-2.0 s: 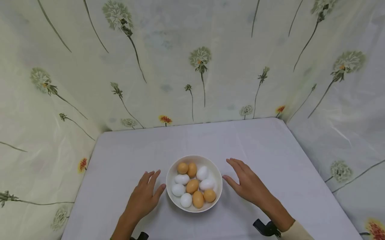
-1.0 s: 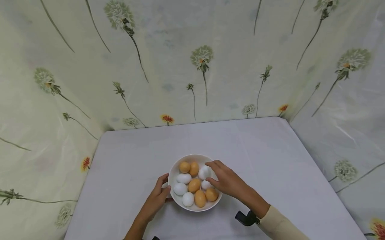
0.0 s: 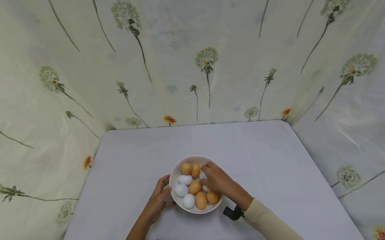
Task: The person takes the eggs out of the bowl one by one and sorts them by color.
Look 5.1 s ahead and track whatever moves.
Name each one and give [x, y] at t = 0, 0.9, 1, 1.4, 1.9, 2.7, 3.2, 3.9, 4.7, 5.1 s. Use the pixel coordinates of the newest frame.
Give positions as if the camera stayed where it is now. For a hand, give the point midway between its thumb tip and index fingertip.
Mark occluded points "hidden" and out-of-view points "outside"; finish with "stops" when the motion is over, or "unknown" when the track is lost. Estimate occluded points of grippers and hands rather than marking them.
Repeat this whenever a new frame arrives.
white egg: [203, 175] [202, 177] [202, 177] [201, 177] [202, 177] [203, 176] [205, 172] [227, 162] [239, 168] [239, 168]
right hand: [207, 174] [205, 175] [205, 175] [205, 175] [206, 175] [207, 174] [209, 170] [230, 161] [243, 166] [242, 167]

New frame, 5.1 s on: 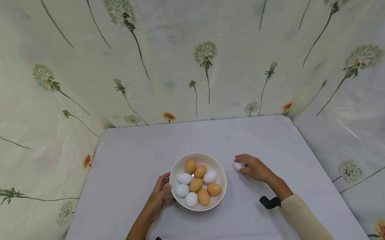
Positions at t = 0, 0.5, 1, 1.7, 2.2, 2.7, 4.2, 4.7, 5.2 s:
right hand: [243, 164] [244, 164] [247, 161] [228, 164] [211, 166] [200, 169] [189, 181] stops

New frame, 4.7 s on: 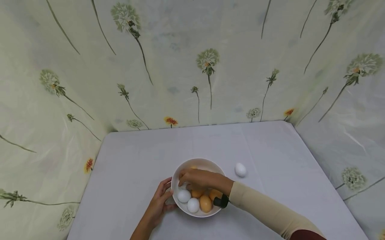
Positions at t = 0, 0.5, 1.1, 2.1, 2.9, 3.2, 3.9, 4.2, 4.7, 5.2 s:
white egg: [185, 185] [185, 185] [185, 184] [221, 159] [250, 161] [251, 166] stops
right hand: [191, 186] [191, 186] [191, 184] [225, 158] [253, 159] [254, 161] [253, 165] [253, 165] [254, 164] [253, 159]

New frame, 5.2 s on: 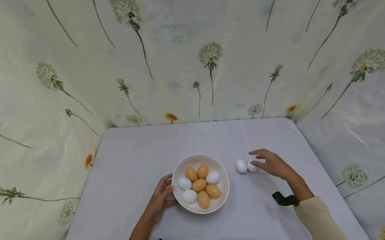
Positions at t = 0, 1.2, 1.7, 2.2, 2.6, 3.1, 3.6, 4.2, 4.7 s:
white egg: [185, 183] [185, 183] [185, 183] [185, 183] [184, 184] [184, 184] [183, 185] [185, 184] [193, 179]
right hand: [255, 157] [214, 164] [199, 170] [195, 177] [193, 180] [191, 184] [190, 186] [191, 184] [198, 177]

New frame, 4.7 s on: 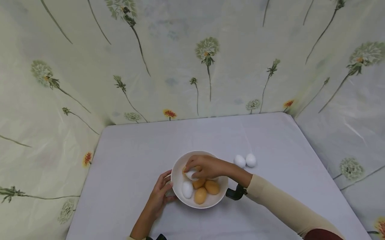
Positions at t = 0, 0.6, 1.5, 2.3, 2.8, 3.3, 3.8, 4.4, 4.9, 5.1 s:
white egg: [192, 175] [209, 164] [247, 157] [262, 158] [261, 160] stops
right hand: [196, 173] [213, 163] [250, 154] [263, 153] [262, 155] [262, 157] [262, 157] [263, 154] [255, 152] [248, 153]

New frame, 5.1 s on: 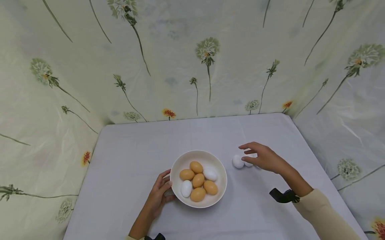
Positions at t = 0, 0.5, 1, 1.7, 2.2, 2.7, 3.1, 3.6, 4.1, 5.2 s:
white egg: [210, 175] [210, 175] [210, 175] [210, 175] [210, 175] [208, 175] [208, 174] [208, 174] [209, 171] [261, 150]
right hand: [247, 153] [230, 157] [218, 165] [215, 171] [215, 173] [212, 175] [212, 175] [213, 175] [213, 171] [265, 149]

